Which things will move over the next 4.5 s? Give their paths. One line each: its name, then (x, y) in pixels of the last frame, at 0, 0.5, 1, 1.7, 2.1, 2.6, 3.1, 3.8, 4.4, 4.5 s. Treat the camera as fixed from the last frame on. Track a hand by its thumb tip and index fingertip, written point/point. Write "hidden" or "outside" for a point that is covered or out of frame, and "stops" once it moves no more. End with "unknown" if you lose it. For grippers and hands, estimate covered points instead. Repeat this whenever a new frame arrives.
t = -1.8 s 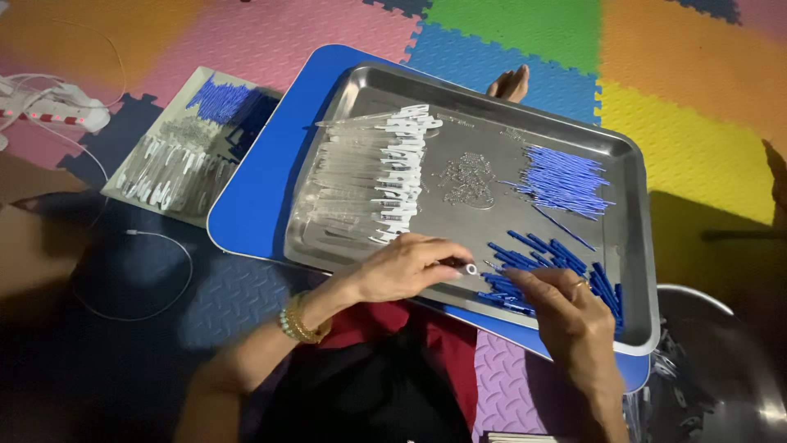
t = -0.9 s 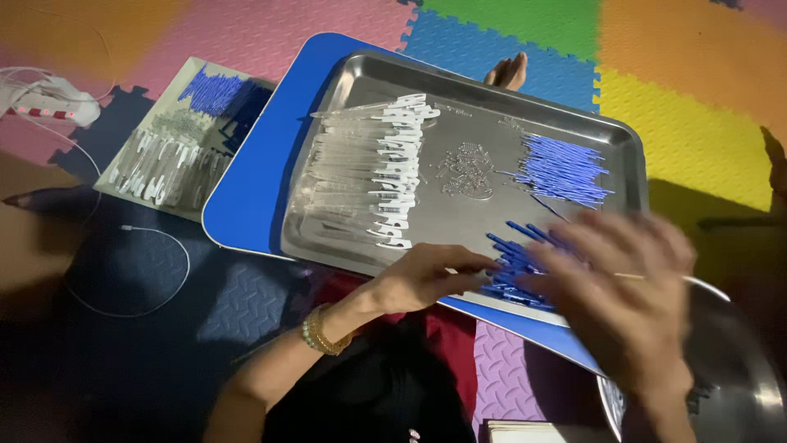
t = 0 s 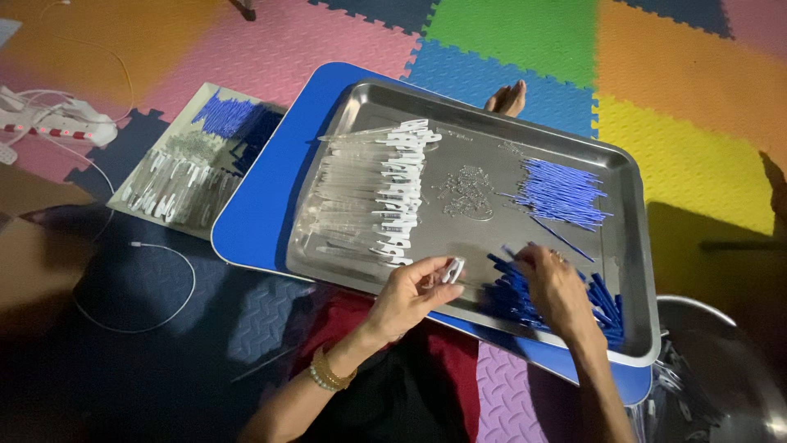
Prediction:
clear pen barrel with white clip: (448, 278) (450, 288) (456, 288) (467, 299) (466, 299) (470, 306) stops
dark blue pen plunger: (513, 256) (489, 301) (507, 292) (526, 287) (528, 291) (527, 296) stops
left hand: (461, 291)/(461, 262) (475, 299)/(478, 293) (482, 299)/(490, 285) (470, 306)/(483, 278) (468, 308)/(483, 285) (469, 313)/(489, 296) (474, 324)/(493, 301) (476, 320)/(483, 318) (475, 317)/(486, 299) (473, 319)/(486, 298)
right hand: (519, 267)/(520, 258) (493, 314)/(492, 300) (522, 296)/(521, 288) (549, 285)/(533, 280) (547, 282)/(532, 281) (539, 291)/(522, 291) (539, 286)/(528, 287) (533, 292)/(524, 286) (540, 290)/(537, 299) (538, 290)/(530, 293)

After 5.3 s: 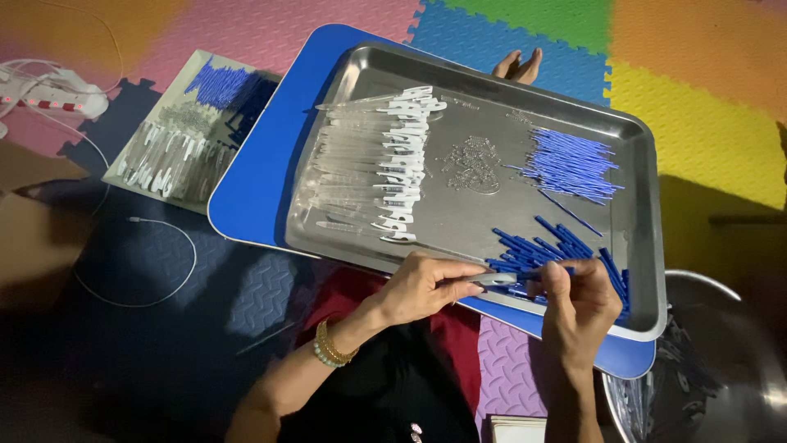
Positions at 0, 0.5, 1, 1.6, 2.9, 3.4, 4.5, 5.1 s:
clear pen barrel with white clip: (475, 279) (475, 278) (475, 273) (474, 278) (474, 282) (475, 282) (528, 290) (493, 291)
dark blue pen plunger: (541, 273) (539, 272) (583, 272) (545, 270) (529, 283) (525, 281) (553, 283) (525, 239)
left hand: (478, 291)/(487, 270) (480, 291)/(489, 268) (477, 288)/(488, 263) (475, 291)/(485, 266) (474, 293)/(485, 274) (476, 292)/(488, 275) (524, 300)/(535, 285) (505, 264)/(522, 268)
right hand: (552, 262)/(552, 275) (545, 262)/(550, 274) (598, 267)/(601, 268) (555, 262)/(562, 265) (542, 275)/(544, 278) (528, 276)/(545, 273) (538, 297)/(535, 274) (552, 286)/(556, 254)

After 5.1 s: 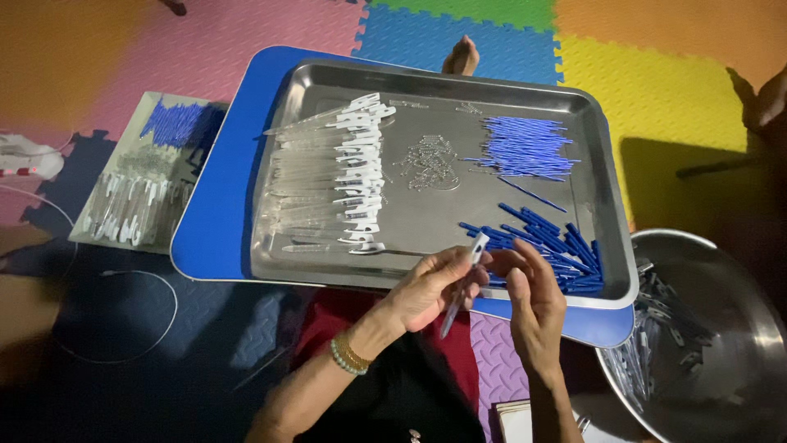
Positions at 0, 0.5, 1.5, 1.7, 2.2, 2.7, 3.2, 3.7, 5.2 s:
dark blue pen plunger: (484, 233) (495, 251) (501, 261) (513, 264) hidden hidden hidden hidden hidden
thin blue ink refill: (532, 194) (532, 194) (532, 194) (532, 194) (532, 194) (523, 192) (517, 194) (503, 198) (448, 222)
left hand: (469, 260)/(487, 261) (477, 251)/(470, 284) (473, 277)/(473, 297) (482, 283)/(486, 302) (449, 299)/(457, 284) (442, 187)/(441, 186) (430, 183)/(435, 181) (417, 196)/(424, 198) (429, 183)/(432, 178)
right hand: (514, 275)/(515, 242) (490, 260)/(495, 238) (500, 267)/(482, 258) (506, 266)/(487, 260) (712, 321)/(706, 317) (540, 199)/(547, 187) (536, 208)/(542, 206) (519, 224)/(524, 217) (468, 251)/(466, 242)

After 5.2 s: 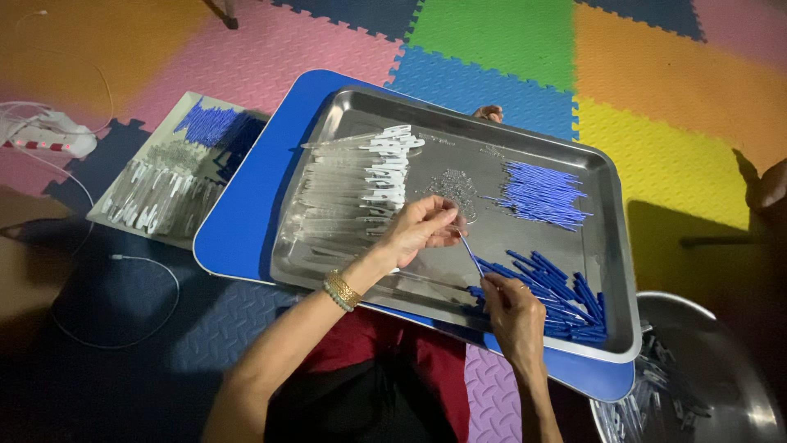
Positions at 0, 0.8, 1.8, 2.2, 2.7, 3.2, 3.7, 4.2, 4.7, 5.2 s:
thin blue ink refill: (472, 256) (470, 261) (439, 284) (444, 295) hidden hidden hidden hidden hidden hidden
small metal spring: (459, 230) (464, 237) (420, 275) hidden hidden hidden hidden hidden hidden hidden
clear pen barrel with white clip: hidden hidden (382, 268) (400, 285) (444, 311) (425, 333) (450, 311) (438, 303) (447, 296) (438, 300)
dark blue pen plunger: hidden hidden hidden hidden hidden (485, 267) (502, 287) (497, 294) (519, 288) (514, 298)
left hand: (454, 216)/(457, 212) (468, 238)/(470, 229) (395, 275)/(395, 269) (408, 291)/(413, 288) (463, 325)/(476, 301) (450, 311)/(463, 295) (476, 323)/(474, 294) (471, 306)/(471, 296) (468, 308)/(474, 294) (457, 310)/(464, 287)
right hand: (484, 287)/(483, 278) (474, 284)/(473, 278) (467, 303)/(461, 297) (476, 306)/(466, 302) (549, 266)/(542, 240) (486, 272)/(495, 266) (488, 291)/(504, 266) (498, 291)/(490, 290) (515, 293)/(502, 282) (513, 305)/(505, 303)

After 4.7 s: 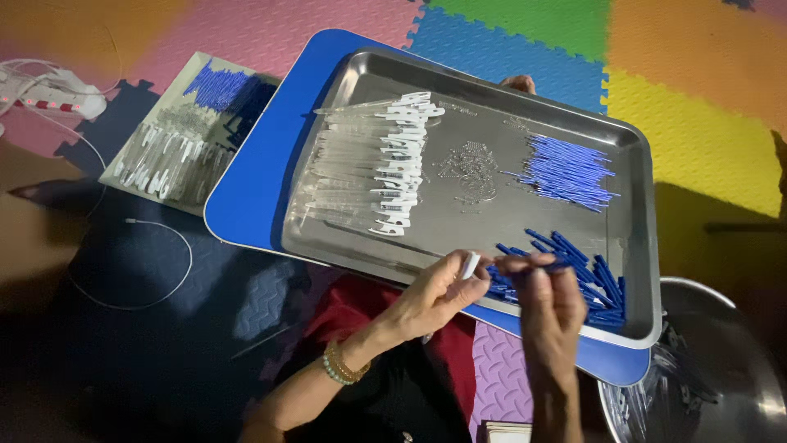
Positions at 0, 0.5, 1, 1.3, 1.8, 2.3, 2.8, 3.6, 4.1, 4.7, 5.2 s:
clear pen barrel with white clip: (465, 273) (455, 276) (458, 279) (460, 279) (465, 282) (470, 284) (473, 283) (477, 284) stops
dark blue pen plunger: (541, 268) (533, 278) (527, 274) (533, 269) (526, 276) (520, 278) (521, 279) (519, 280) (517, 281) (528, 284) (515, 288)
left hand: (484, 286)/(491, 272) (473, 288)/(481, 264) (472, 289)/(486, 267) (475, 291)/(488, 268) (479, 296)/(489, 275) (482, 297)/(490, 278) (485, 297)/(495, 279) (490, 297)/(501, 279) (489, 298)/(498, 284) stops
right hand: (536, 274)/(523, 261) (531, 285)/(523, 282) (523, 280)/(517, 272) (549, 269)/(536, 261) (542, 274)/(534, 264) (534, 274)/(534, 268) (529, 278)/(537, 266) (524, 281)/(517, 271) (521, 282)/(525, 279) (543, 279)/(543, 278) (517, 292)/(514, 286)

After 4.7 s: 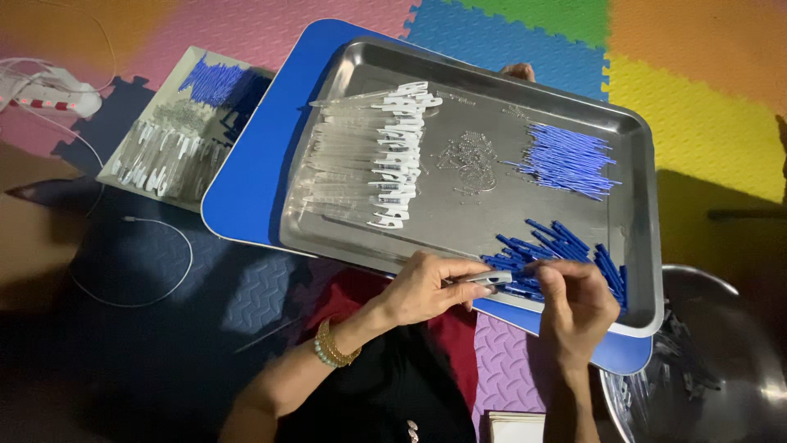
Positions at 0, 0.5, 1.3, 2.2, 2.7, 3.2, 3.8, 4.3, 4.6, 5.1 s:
dark blue pen plunger: (528, 273) (515, 277) (516, 278) (553, 273) (534, 279) (519, 285) (515, 283) (510, 278) (514, 282) hidden
right hand: (543, 268)/(544, 267) (517, 282)/(514, 276) (519, 278)/(523, 282) (577, 266)/(567, 272) (555, 268)/(553, 276) (547, 274)/(551, 284) (533, 278)/(545, 276) (516, 286)/(515, 275) (522, 282)/(519, 280) (515, 287)/(518, 289)

